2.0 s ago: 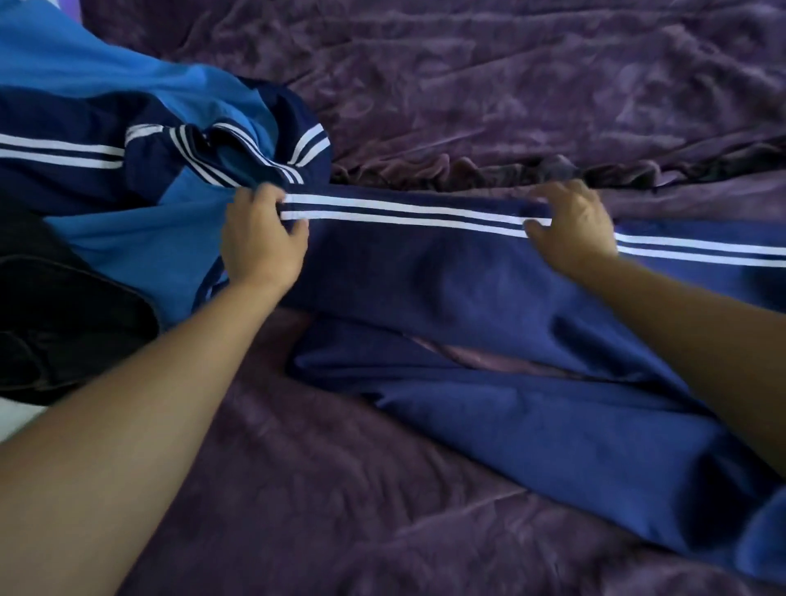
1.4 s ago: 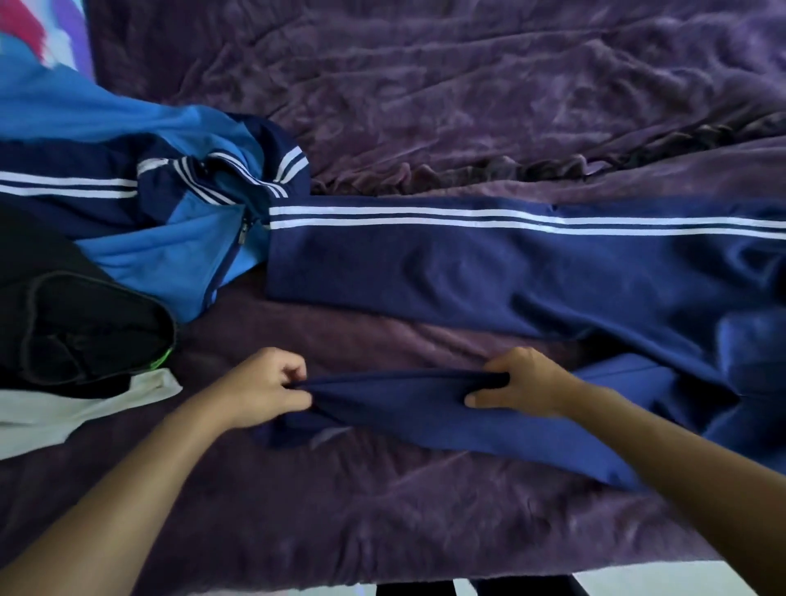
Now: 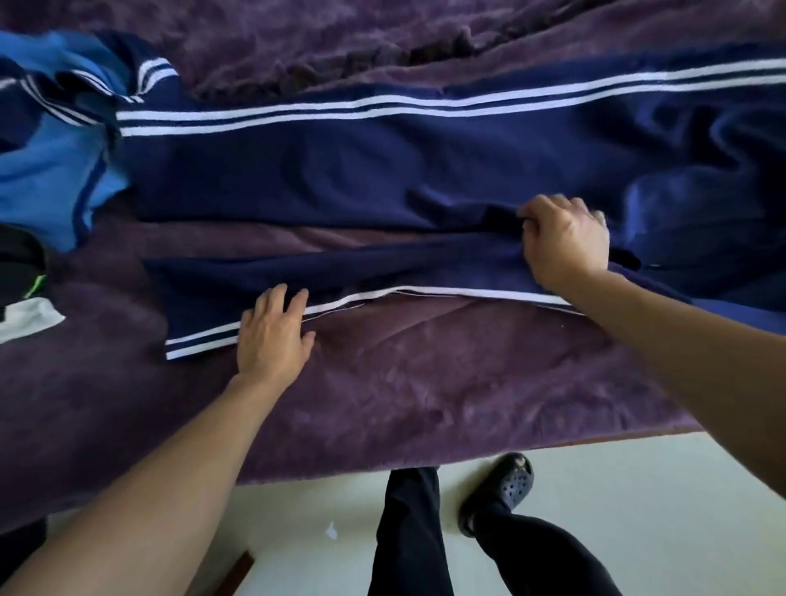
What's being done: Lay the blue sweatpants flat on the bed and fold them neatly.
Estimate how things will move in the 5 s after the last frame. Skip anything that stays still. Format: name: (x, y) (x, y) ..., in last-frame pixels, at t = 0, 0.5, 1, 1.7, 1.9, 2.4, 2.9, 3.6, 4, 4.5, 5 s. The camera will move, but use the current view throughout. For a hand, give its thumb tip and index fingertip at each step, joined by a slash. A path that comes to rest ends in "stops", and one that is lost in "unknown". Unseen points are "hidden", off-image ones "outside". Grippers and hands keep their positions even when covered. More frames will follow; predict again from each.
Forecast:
navy blue sweatpants with white stripes: (491, 203) (478, 205) (548, 224) (586, 252) (593, 247) (584, 168) (549, 181) (506, 163) (399, 194) (370, 185) (359, 165)
left hand: (309, 335)/(299, 294) (179, 361)/(191, 365) (467, 392)/(475, 384) (583, 395)/(584, 382) (598, 382)/(599, 374) (542, 89)/(535, 102) (516, 104)/(503, 104) (276, 253)/(266, 243) (171, 192)/(169, 202) (158, 204)/(156, 204) (183, 132)/(150, 111)
right hand: (529, 220)/(524, 214) (452, 330)/(450, 324) (661, 345)/(646, 331) outside outside outside outside (565, 177)/(553, 161) (409, 139)/(408, 119) (404, 138)/(408, 133) (338, 162)/(336, 123)

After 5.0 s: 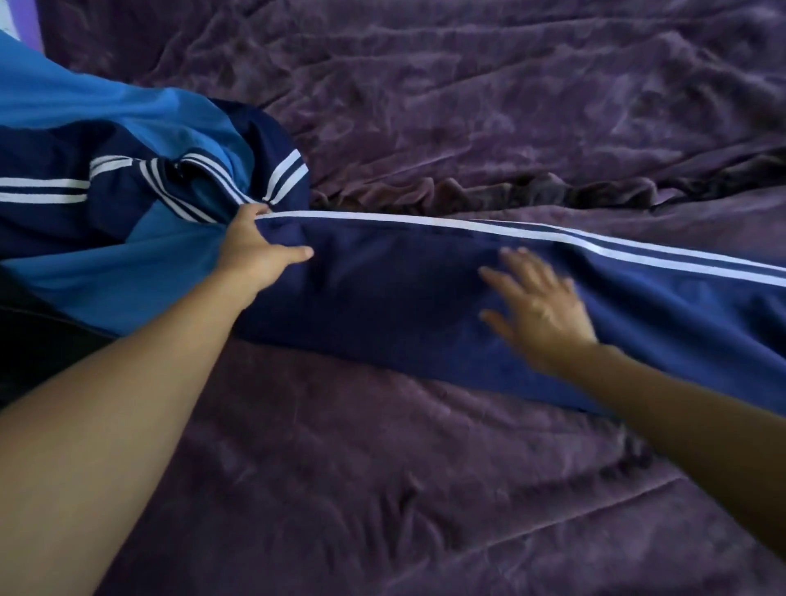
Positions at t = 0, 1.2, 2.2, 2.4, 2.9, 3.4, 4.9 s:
navy blue sweatpants with white stripes: (504, 313) (588, 317) (702, 336) (730, 352) (683, 341) (723, 352) (583, 308)
left hand: (312, 246)/(273, 212) (308, 309)/(257, 333) (612, 390)/(605, 357) (632, 421)/(615, 376) (711, 428)/(709, 382) (672, 397)/(653, 376) (438, 357)/(436, 339)
right hand: (487, 313)/(489, 266) (584, 358)/(580, 311) (694, 386)/(696, 355) (754, 402)/(745, 383) outside outside (538, 345)/(521, 322)

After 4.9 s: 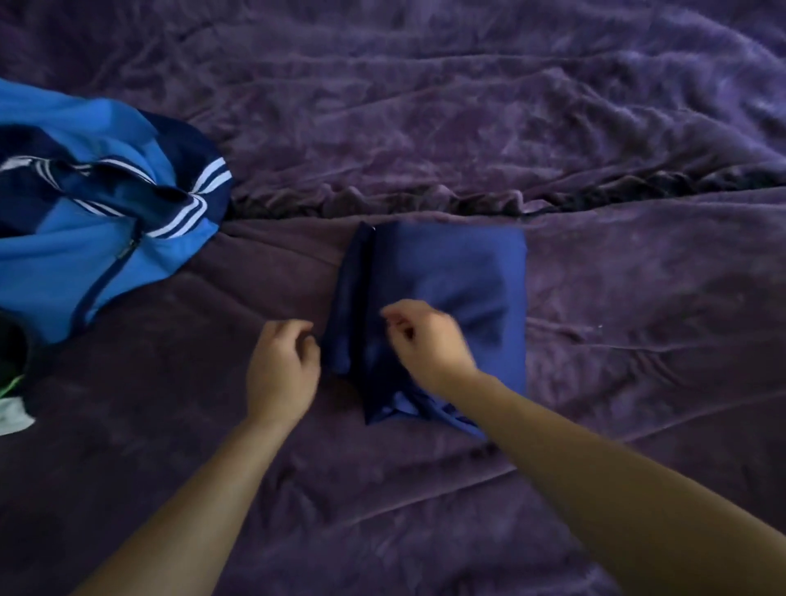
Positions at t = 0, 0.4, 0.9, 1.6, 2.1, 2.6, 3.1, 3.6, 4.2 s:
navy blue sweatpants with white stripes: (448, 301) (419, 320) (426, 323) outside hidden hidden outside outside outside
left hand: (308, 339)/(311, 324) (402, 300)/(401, 258) (405, 260)/(371, 200) (608, 526)/(638, 488) unknown
right hand: (398, 331)/(388, 310) (441, 310)/(460, 270) (462, 274)/(506, 232) (772, 564)/(781, 541) unknown

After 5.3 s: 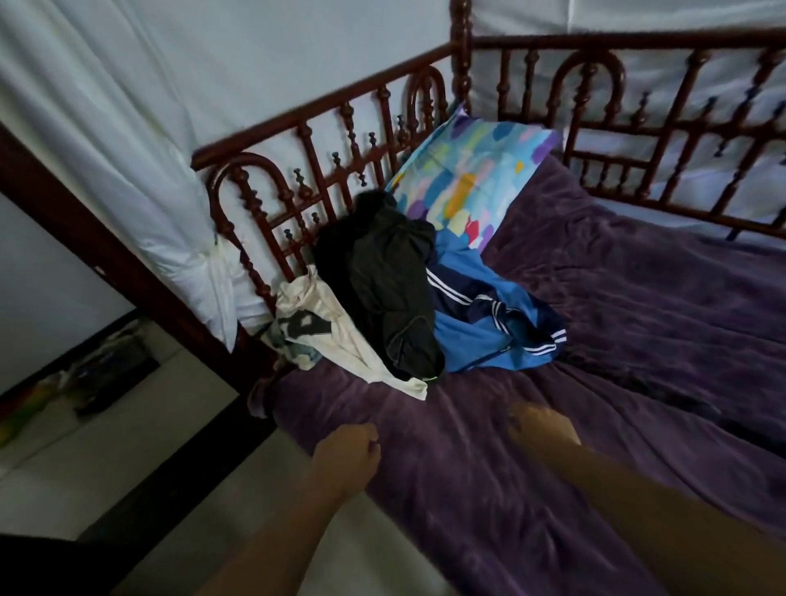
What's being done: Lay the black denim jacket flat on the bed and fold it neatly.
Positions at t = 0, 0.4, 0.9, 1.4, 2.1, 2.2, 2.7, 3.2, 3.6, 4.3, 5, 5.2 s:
black denim jacket: (383, 283) (383, 283) (380, 265) (374, 252) (360, 206) (362, 218) (378, 255) (378, 266) (404, 247) (781, 547) outside outside
left hand: (379, 437)/(377, 436) (389, 356)/(389, 359) (396, 331)/(402, 316) (381, 269)/(379, 273) (304, 41)/(298, 47) (305, 9)/(303, 18) (310, 157)/(333, 72) (340, 86)/(347, 89) outside outside outside outside
right hand: (507, 423)/(504, 415) (494, 359)/(498, 357) (424, 354)/(445, 339) (431, 306)/(431, 313) (420, 105)/(398, 84) (382, 154)/(374, 127) (466, 89)/(464, 113) (405, 157)/(436, 166) (522, 142)/(536, 156) outside outside outside

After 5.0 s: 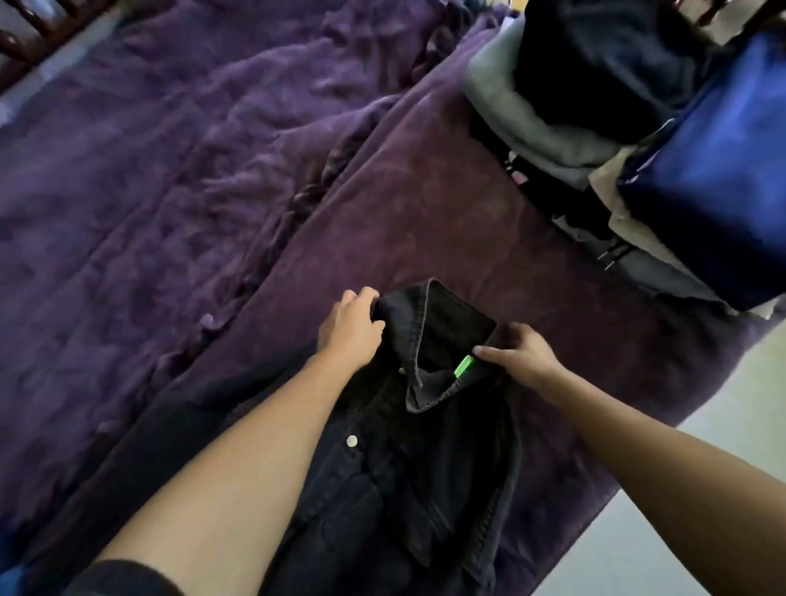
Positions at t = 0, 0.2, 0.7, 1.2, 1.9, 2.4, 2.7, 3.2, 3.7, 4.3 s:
black denim jacket: (368, 485) (369, 480) (288, 529) (226, 577) (259, 537) (234, 527) (238, 519) (257, 504) (239, 496) (250, 509)
left hand: (379, 318)/(374, 296) (391, 340)/(380, 300) (198, 569)/(154, 532) outside outside outside outside (23, 547)/(9, 556) (8, 538)/outside outside
right hand: (473, 353)/(493, 338) (494, 349)/(502, 349) (322, 404)/(301, 371) (195, 391)/(200, 377) (217, 430)/(213, 385) (219, 405)/(217, 353) (218, 430)/(216, 373) (228, 350)/(232, 326) (242, 342)/(222, 294) (269, 595)/(252, 550)

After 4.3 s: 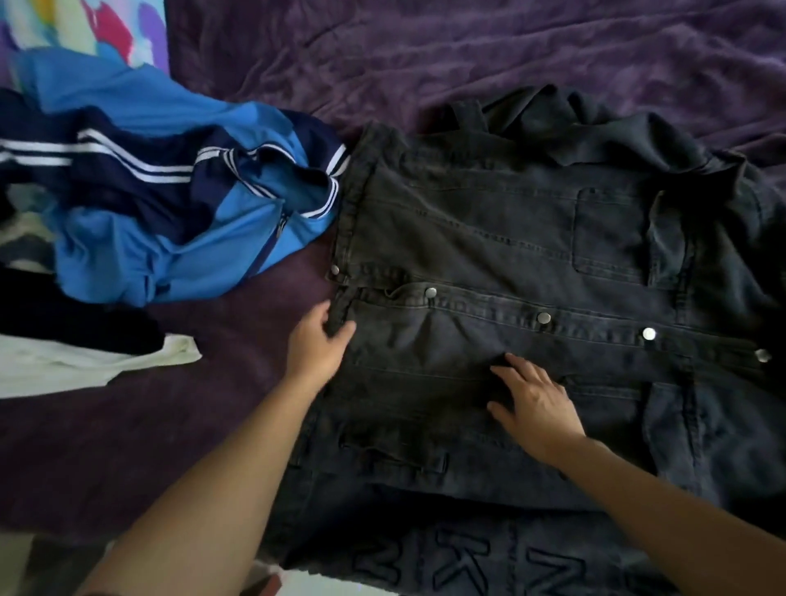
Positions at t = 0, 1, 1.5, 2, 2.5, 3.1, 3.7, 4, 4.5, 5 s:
black denim jacket: (534, 332) (531, 362) (545, 383) (561, 378) (541, 346) (555, 328) (580, 264) (568, 261) (561, 246) (568, 253)
left hand: (354, 325)/(328, 308) (374, 557)/(357, 509) (300, 550)/(311, 566) (343, 391)/(340, 353) (355, 454)/(376, 408) (365, 397)/(368, 396) (454, 174)/(450, 142) (460, 223)/(453, 197) (495, 117)/(485, 112) (306, 185)/(321, 177)
right hand: (488, 400)/(492, 359) outside/(531, 569) outside (716, 437)/(735, 394) (589, 520)/(588, 452) (649, 461)/(663, 453) (661, 189)/(672, 175) (669, 120)/(696, 125) (630, 233)/(659, 226) (639, 311)/(660, 319)

